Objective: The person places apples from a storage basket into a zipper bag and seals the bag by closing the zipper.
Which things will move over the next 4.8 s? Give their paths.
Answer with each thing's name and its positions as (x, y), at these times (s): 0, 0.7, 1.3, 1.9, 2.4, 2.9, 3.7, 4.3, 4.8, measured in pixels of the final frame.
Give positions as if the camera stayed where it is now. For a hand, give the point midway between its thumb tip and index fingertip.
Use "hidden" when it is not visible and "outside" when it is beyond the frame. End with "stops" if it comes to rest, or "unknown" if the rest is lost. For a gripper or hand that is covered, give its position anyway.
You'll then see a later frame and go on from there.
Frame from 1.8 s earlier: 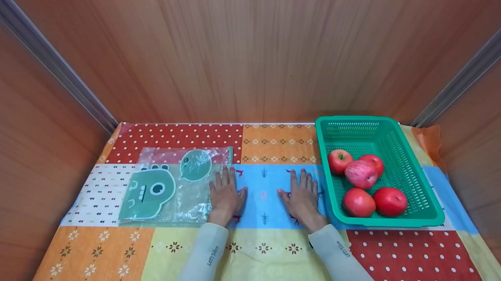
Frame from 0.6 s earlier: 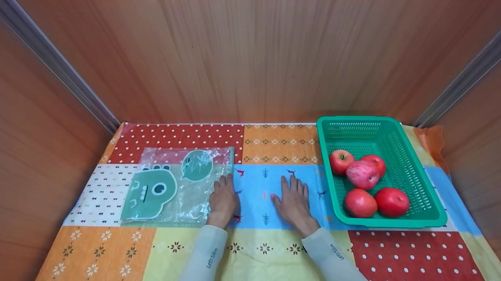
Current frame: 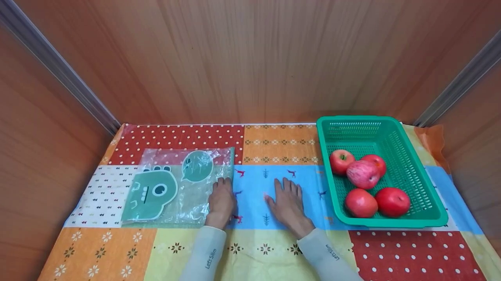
clear zipper bag with green dinosaur print: (180, 186) (183, 187) (193, 187) (203, 186) (208, 188) (210, 188) (215, 187) (218, 186) (221, 186)
left hand: (227, 187) (224, 182) (232, 185) (241, 186) (248, 188) (250, 187) (248, 183) (246, 180) (246, 177)
right hand: (267, 188) (254, 191) (248, 192) (250, 188) (253, 186) (256, 187) (262, 190) (265, 190) (268, 190)

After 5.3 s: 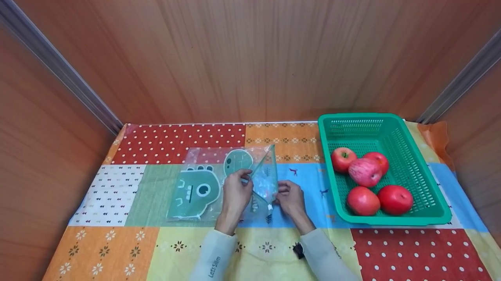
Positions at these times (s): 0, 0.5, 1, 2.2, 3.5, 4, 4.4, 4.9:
right hand: (272, 190) (274, 189) (275, 190) (279, 184) (306, 186) (322, 185) (336, 185) (347, 186)

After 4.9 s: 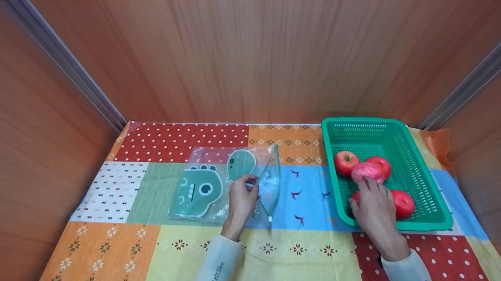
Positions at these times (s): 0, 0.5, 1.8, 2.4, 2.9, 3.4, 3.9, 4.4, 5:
light red apple: (360, 205) (360, 205) (360, 203) (361, 203) (362, 198) (363, 192) (359, 187) (352, 183) (343, 183)
right hand: (349, 190) (357, 198) (357, 207) (358, 208) (361, 203) (361, 193) (357, 188) (349, 184) (339, 185)

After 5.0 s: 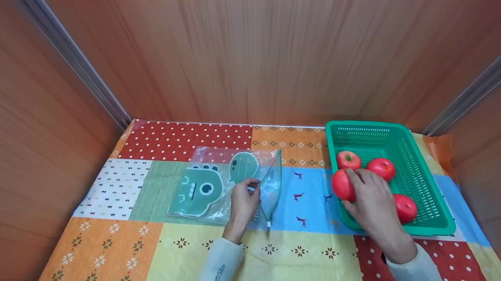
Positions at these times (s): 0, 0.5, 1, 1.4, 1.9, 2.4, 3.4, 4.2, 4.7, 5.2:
light red apple: (346, 185) (332, 189) (320, 194) (313, 197) (304, 200) (298, 201) (291, 198) (287, 194) (283, 192) (278, 192)
right hand: (341, 188) (326, 193) (314, 198) (307, 200) (298, 204) (292, 203) (285, 199) (280, 195) (277, 192) (272, 193)

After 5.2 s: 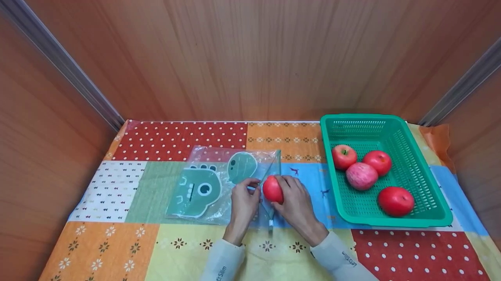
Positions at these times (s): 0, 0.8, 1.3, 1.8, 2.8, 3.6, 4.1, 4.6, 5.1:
light red apple: (276, 189) (271, 191) (270, 192) (268, 191) (265, 187) stops
right hand: (269, 190) (264, 191) (265, 196) (264, 193) (261, 191) (279, 200) (306, 194) (338, 190) (358, 189)

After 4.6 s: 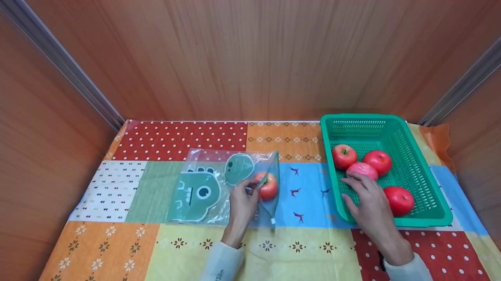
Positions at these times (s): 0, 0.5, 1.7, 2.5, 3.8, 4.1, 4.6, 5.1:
deep red apple: (398, 201) (398, 201) (392, 201) (392, 200) (390, 196) (390, 192) (386, 186) (377, 185)
right hand: (338, 190) (358, 189) (389, 196) (391, 201) (386, 196) (386, 194) (380, 189) (371, 188)

